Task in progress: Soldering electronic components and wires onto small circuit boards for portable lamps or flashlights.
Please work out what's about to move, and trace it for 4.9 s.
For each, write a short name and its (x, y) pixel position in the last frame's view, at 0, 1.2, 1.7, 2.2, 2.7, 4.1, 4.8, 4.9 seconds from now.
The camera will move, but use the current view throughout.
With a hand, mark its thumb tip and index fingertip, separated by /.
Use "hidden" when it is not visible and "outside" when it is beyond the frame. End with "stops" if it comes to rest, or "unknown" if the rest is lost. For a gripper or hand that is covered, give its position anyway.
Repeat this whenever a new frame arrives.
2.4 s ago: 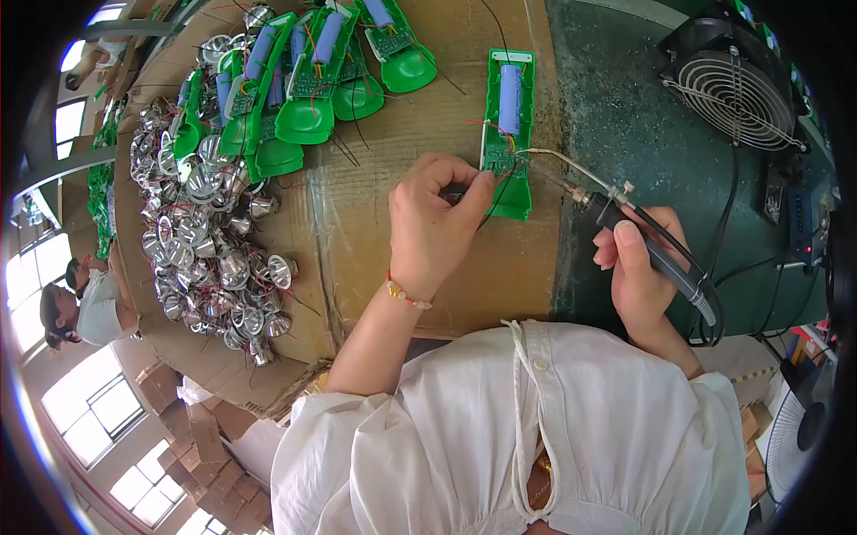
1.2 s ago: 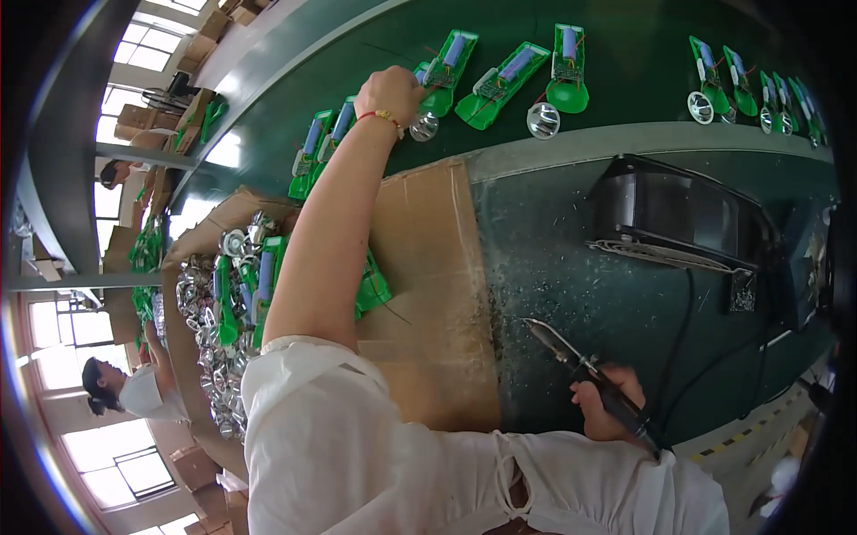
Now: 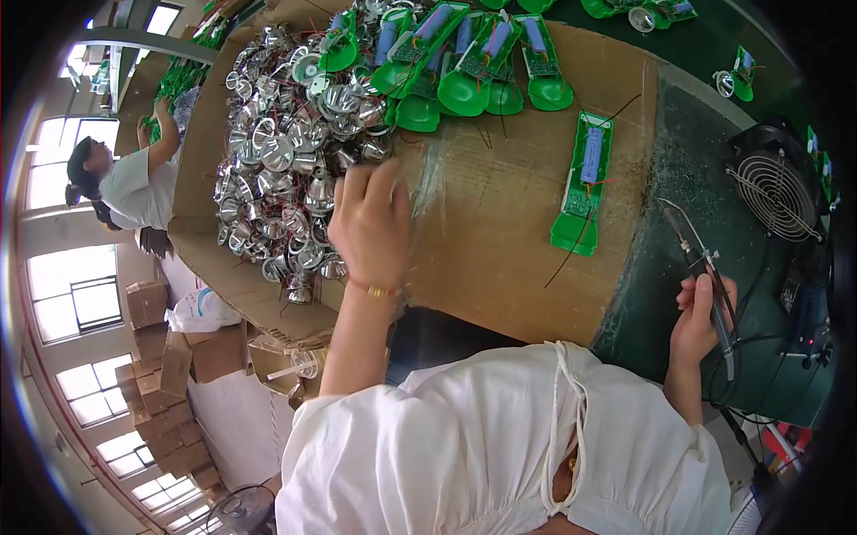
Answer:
soldering iron with solder feed tube: (710, 288) (650, 281) (656, 282) (662, 290) (659, 294) (691, 309) stops
green lamp housing with battery: (584, 183) (584, 183) (584, 183) (584, 183) (584, 183) (577, 183) (748, 86) (748, 86)
green lamp housing with battery: hidden hidden hidden hidden hidden (613, 1) outside outside
silver reflector with wires: hidden (531, 226) (533, 225) (530, 239) hidden hidden (713, 70) (713, 70)
left hand: (398, 181)/(398, 164) (560, 218)/(545, 220) (561, 216)/(546, 220) (560, 238)/(547, 225) (559, 226)/(554, 225) (548, 233)/(533, 221) (617, 5)/(607, 4) (624, 15)/(612, 15)
right hand: (705, 274)/(706, 266) (638, 271)/(647, 266) (646, 269)/(651, 265) (653, 279)/(659, 272) (649, 282)/(656, 275) (683, 293)/(688, 288) (671, 291)/(677, 289) (673, 290)/(681, 289)

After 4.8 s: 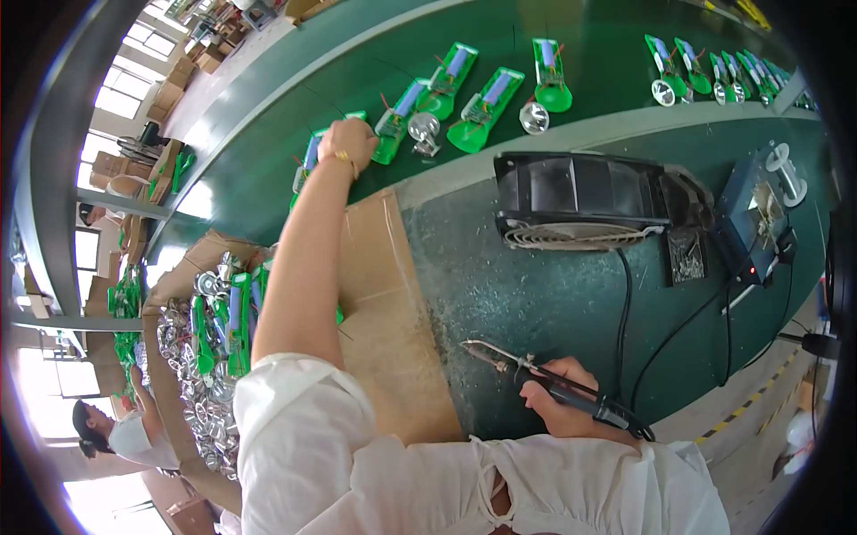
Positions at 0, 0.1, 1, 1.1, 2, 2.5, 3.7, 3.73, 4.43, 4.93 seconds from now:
soldering iron with solder feed tube: (556, 385) (561, 385) (558, 375) (556, 386) (501, 415) (503, 414) (508, 405) (507, 406) (552, 389) (551, 396)
green lamp housing with battery: (351, 131) (360, 137) (415, 347) (415, 347) (415, 347) (415, 347) (404, 358) (404, 358) (418, 264) (445, 142)
silver reflector with wires: hidden hidden (258, 412) (259, 419) (397, 433) (397, 432) (395, 431) (395, 431) (418, 346) (421, 177)
left hand: (373, 137)/(369, 140) (382, 144)/(377, 149) (270, 396)/(256, 399) (266, 397)/(261, 398) (406, 395)/(406, 396) (407, 392)/(407, 392) (401, 384)/(399, 390) (401, 385)/(399, 390) (418, 299)/(414, 307) (385, 155)/(382, 148)
right hand: (527, 384)/(539, 374) (529, 382)/(543, 372) (543, 372)/(547, 361) (538, 379)/(542, 366) (481, 413)/(491, 399) (482, 408)/(492, 397) (480, 397)/(487, 392) (482, 397)/(488, 391) (526, 382)/(535, 372) (515, 387)/(528, 376)

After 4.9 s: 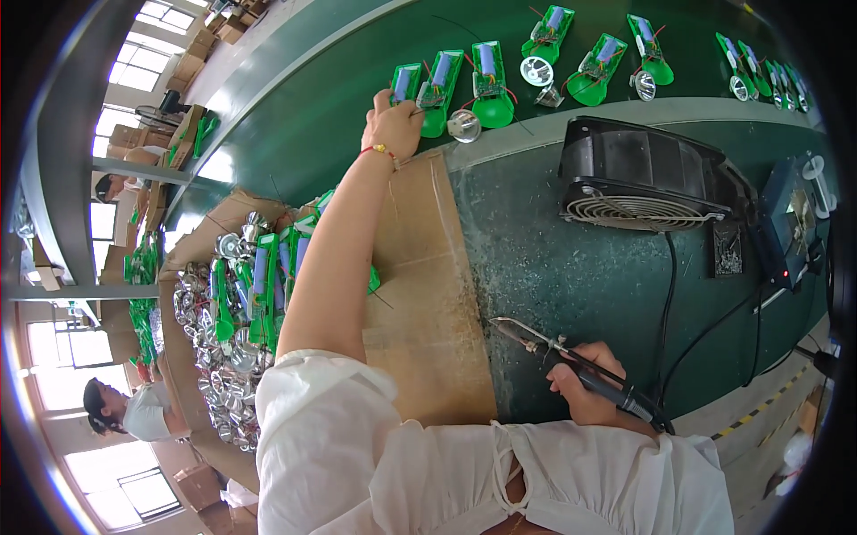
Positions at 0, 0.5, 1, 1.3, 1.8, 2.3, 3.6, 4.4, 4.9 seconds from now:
soldering iron with solder feed tube: (589, 377) (587, 350) (598, 353) (605, 356) (563, 387) (538, 404) (488, 389) (495, 393) (496, 396)
green lamp housing with battery: (404, 91) (408, 301) (397, 345) stops
green lamp housing with battery: (439, 92) (448, 302) (438, 329) stops
silver reflector with wires: (305, 412) (305, 412) (304, 410) (326, 398) (365, 414) hidden (372, 401) stops
left hand: (420, 115)/(416, 108) (427, 346)/(424, 341) (325, 399)/(292, 397) (339, 391)/(327, 391) (388, 388)/(382, 387) (381, 392)/(378, 389) (392, 377)/(388, 379) (393, 377)/(389, 380) (393, 379)/(395, 376)
right hand: (554, 366)/(566, 355) (576, 343)/(580, 335) unknown

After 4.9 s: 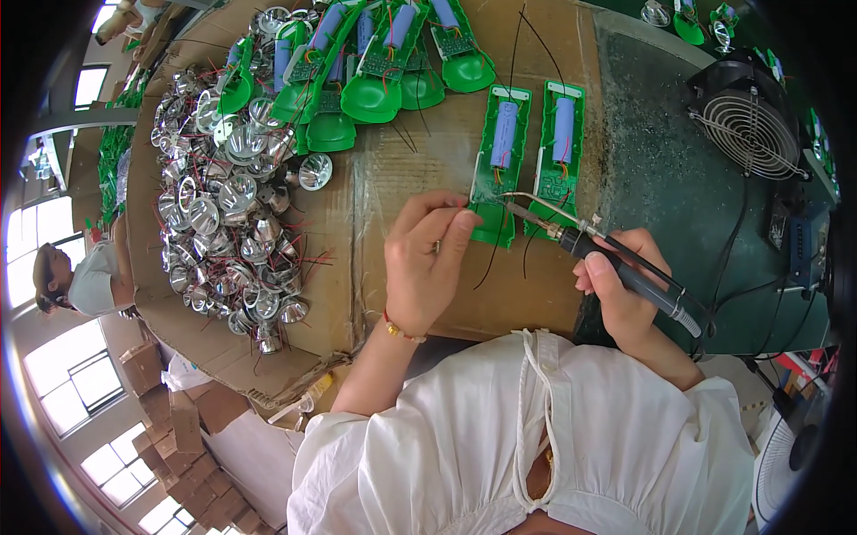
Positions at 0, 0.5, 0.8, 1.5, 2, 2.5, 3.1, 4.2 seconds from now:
soldering iron with solder feed tube: (609, 261) (602, 261) (600, 278) (676, 258) (695, 258) (689, 258) (690, 260) (648, 291)
green lamp housing with battery: (498, 166) (498, 166) (498, 166) (503, 163) (565, 19) outside stops
silver reflector with wires: (437, 246) hidden hidden hidden (534, 108) outside stops
left hand: (469, 216)/(468, 215) (488, 219)/(480, 222) (488, 218)/(480, 222) (478, 212)/(469, 209) (523, 49)/(514, 57) (495, 56)/(482, 45) (490, 234)/(471, 239) (453, 228)/(448, 217)
right hand: (591, 253)/(600, 242) (581, 255)/(592, 245) (574, 267)/(592, 256) (666, 241)/(668, 232) (687, 241)/(689, 236) (676, 240)/(679, 236) (687, 246)/(685, 238) (638, 284)/(644, 273)

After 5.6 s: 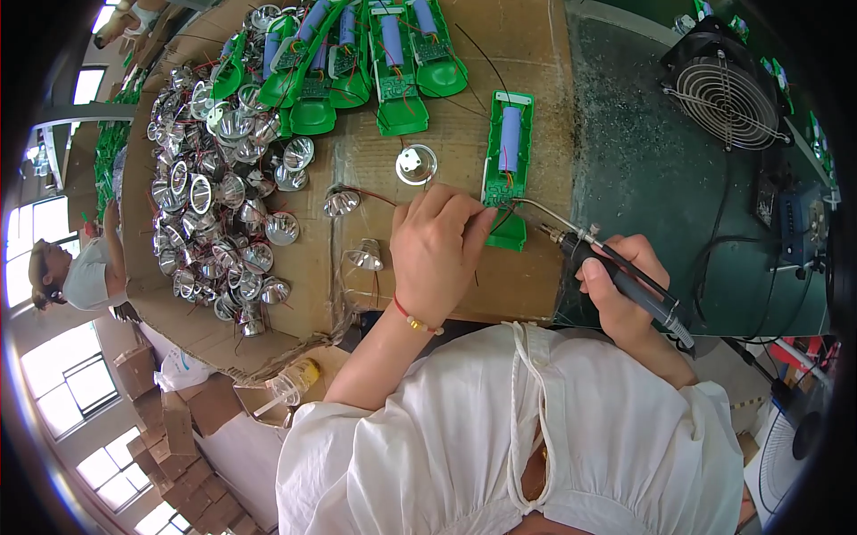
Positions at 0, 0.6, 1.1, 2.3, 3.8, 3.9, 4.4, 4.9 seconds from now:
soldering iron with solder feed tube: (609, 267) (619, 266) (617, 268) (611, 261) (665, 234) (661, 234) (663, 241) (662, 249)
green lamp housing with battery: (508, 170) (508, 170) (490, 166) outside stops
green lamp housing with battery: (396, 70) (396, 70) (396, 70) (396, 70) (396, 70) (396, 70) (407, 114) (496, 179)
silver reflector with wires: hidden hidden (398, 235) (393, 243) (498, 9) stops
left hand: (487, 211)/(476, 215) (487, 216)/(477, 216) (455, 249)/(456, 241) (485, 230)/(476, 238) (390, 71)/(364, 86) (379, 118)/(359, 131) (396, 172)/(387, 168) (461, 224)/(443, 223)
right hand: (589, 261)/(599, 249) (603, 258)/(609, 250) (602, 260)/(610, 249) (594, 248)/(602, 241) (655, 219)/(656, 216) (649, 219)/(651, 214) (651, 223)/(649, 218) (652, 229)/(651, 225)

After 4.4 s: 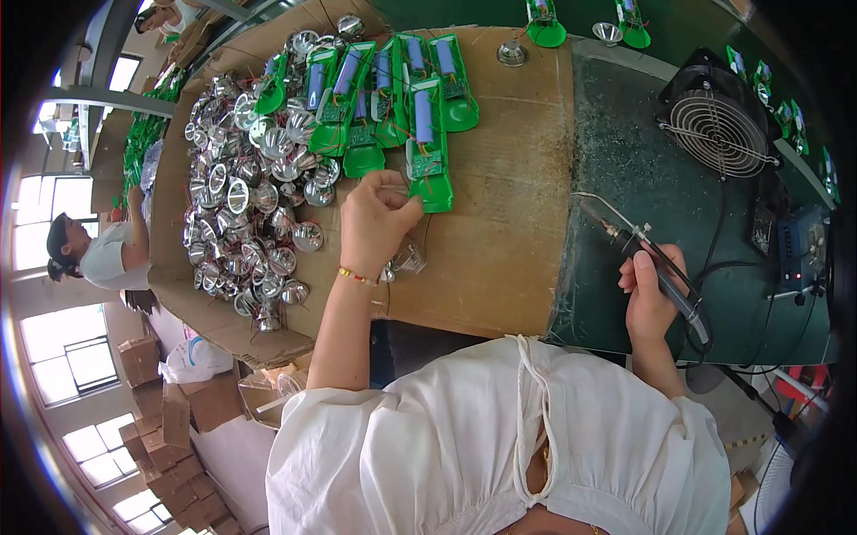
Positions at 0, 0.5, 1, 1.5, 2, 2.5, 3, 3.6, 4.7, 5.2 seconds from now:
soldering iron with solder feed tube: (653, 267) (653, 275) (642, 280) (600, 295) (591, 289) (592, 286) (586, 280) (610, 276) (653, 265) (655, 269)
green lamp housing with battery: (427, 144) (500, 206) (495, 205) (495, 205) (495, 205) (495, 205) (495, 205) (496, 206) outside outside
green lamp housing with battery: (453, 83) (453, 83) (453, 83) (453, 83) (453, 83) (453, 83) (453, 83) (453, 83) (453, 70) (497, 182)
silver reflector with wires: (410, 259) (420, 260) (430, 261) (441, 262) (450, 265) (450, 262) (452, 286) (451, 285) (503, 33) (503, 33)
left hand: (415, 196)/(407, 192) (468, 245)/(453, 244) (451, 242)/(443, 238) (469, 252)/(460, 253) (474, 252)/(465, 256) (474, 251)/(465, 255) (474, 246)/(463, 249) (474, 245)/(462, 253) (482, 95)/(461, 104) (459, 190)/(426, 188)
right hand: (642, 251)/(642, 246) (643, 255)/(644, 253) (634, 259)/(636, 254) (581, 290)/(591, 279) (570, 285)/(580, 277) (571, 277)/(579, 269) (565, 268)/(573, 265) (593, 263)/(597, 258) (634, 243)/(635, 243) (644, 247)/(644, 247)

